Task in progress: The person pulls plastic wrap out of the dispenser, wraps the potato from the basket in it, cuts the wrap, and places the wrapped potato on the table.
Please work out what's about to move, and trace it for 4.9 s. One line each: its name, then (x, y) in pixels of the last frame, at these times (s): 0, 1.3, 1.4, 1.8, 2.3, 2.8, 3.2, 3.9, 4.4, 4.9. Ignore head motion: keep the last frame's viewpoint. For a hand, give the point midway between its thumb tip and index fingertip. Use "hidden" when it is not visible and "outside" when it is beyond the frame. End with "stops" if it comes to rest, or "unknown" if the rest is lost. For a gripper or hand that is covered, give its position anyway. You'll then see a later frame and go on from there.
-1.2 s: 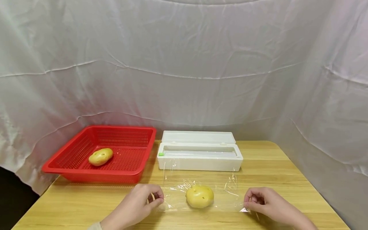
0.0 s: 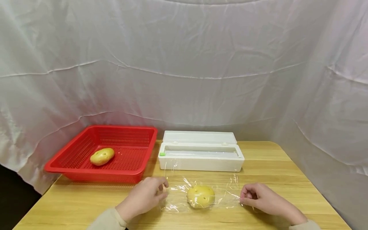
yellow potato: (201, 197) (201, 195) (201, 193) (200, 189) (200, 187) (200, 184) (199, 182) (199, 182) stops
clear plastic wrap sheet: (201, 189) (201, 185) (201, 185) (200, 181) (200, 179) (200, 176) stops
left hand: (170, 194) (195, 199) (195, 197) (195, 190) (195, 188) (197, 182) (197, 181) (197, 182) (193, 179) (194, 180)
right hand: (242, 200) (210, 201) (209, 199) (206, 188) (205, 184) (205, 178) (205, 176) (204, 175) stops

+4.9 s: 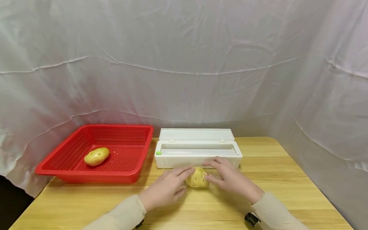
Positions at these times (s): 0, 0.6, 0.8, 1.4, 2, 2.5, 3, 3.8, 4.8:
clear plastic wrap sheet: (197, 172) (195, 171) (195, 171) (195, 172) (193, 172) (190, 173) (179, 173) stops
left hand: (192, 179) (191, 176) (191, 175) (183, 174) (176, 172) (169, 166) (163, 153) stops
right hand: (204, 172) (201, 172) (201, 171) (201, 172) (202, 173) (200, 170) (195, 165) (185, 160) (165, 152)

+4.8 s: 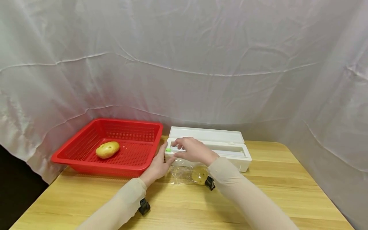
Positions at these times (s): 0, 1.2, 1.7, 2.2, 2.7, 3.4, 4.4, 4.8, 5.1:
green slide cutter: (168, 149) (167, 150) (167, 150) (169, 150) (171, 150) (174, 150) (179, 151) (183, 151) (186, 151)
right hand: (174, 151) (170, 151) (170, 151) (173, 151) (175, 151) (177, 152) (182, 152) (186, 152) (189, 152)

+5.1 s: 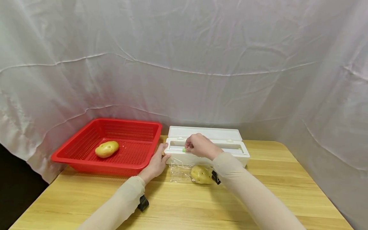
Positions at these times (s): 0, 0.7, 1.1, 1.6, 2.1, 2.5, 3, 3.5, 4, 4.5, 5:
green slide cutter: (185, 150) (192, 150) (198, 150) (204, 151) (203, 151) (204, 151) (206, 152) (213, 152) (228, 153) (232, 153) (239, 154)
right hand: (188, 151) (195, 151) (201, 151) (206, 151) (204, 151) (204, 152) (207, 152) (214, 153) (228, 154) (233, 154) (240, 154)

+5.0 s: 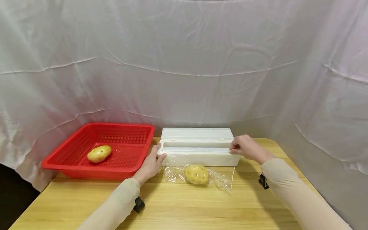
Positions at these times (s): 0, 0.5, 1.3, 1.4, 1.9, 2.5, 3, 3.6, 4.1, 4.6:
left hand: (164, 149) (163, 149) (164, 149) (164, 149) (163, 149) (166, 146) (177, 155) (191, 174) (191, 172) (189, 180)
right hand: (232, 153) (233, 153) (237, 153) (238, 152) (237, 152) (215, 163) (204, 174) (202, 175) (202, 172) (200, 180)

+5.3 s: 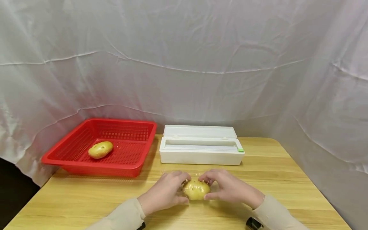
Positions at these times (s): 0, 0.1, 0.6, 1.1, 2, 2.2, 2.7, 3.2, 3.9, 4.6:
yellow potato: (197, 190) (197, 190) (195, 184) (196, 186) (194, 180) (194, 180) (196, 181) (196, 183) (196, 187) (196, 187)
clear plastic wrap sheet: (197, 190) (197, 190) (196, 185) (197, 188) (194, 181) (195, 181) (199, 185) (197, 189) (196, 193) (197, 194)
left hand: (190, 192) (190, 193) (193, 186) (189, 181) (191, 178) (190, 179) (191, 175) (192, 182) (191, 185) (190, 220)
right hand: (202, 189) (202, 189) (202, 181) (201, 176) (198, 177) (199, 177) (202, 184) (205, 185) (205, 188) (211, 220)

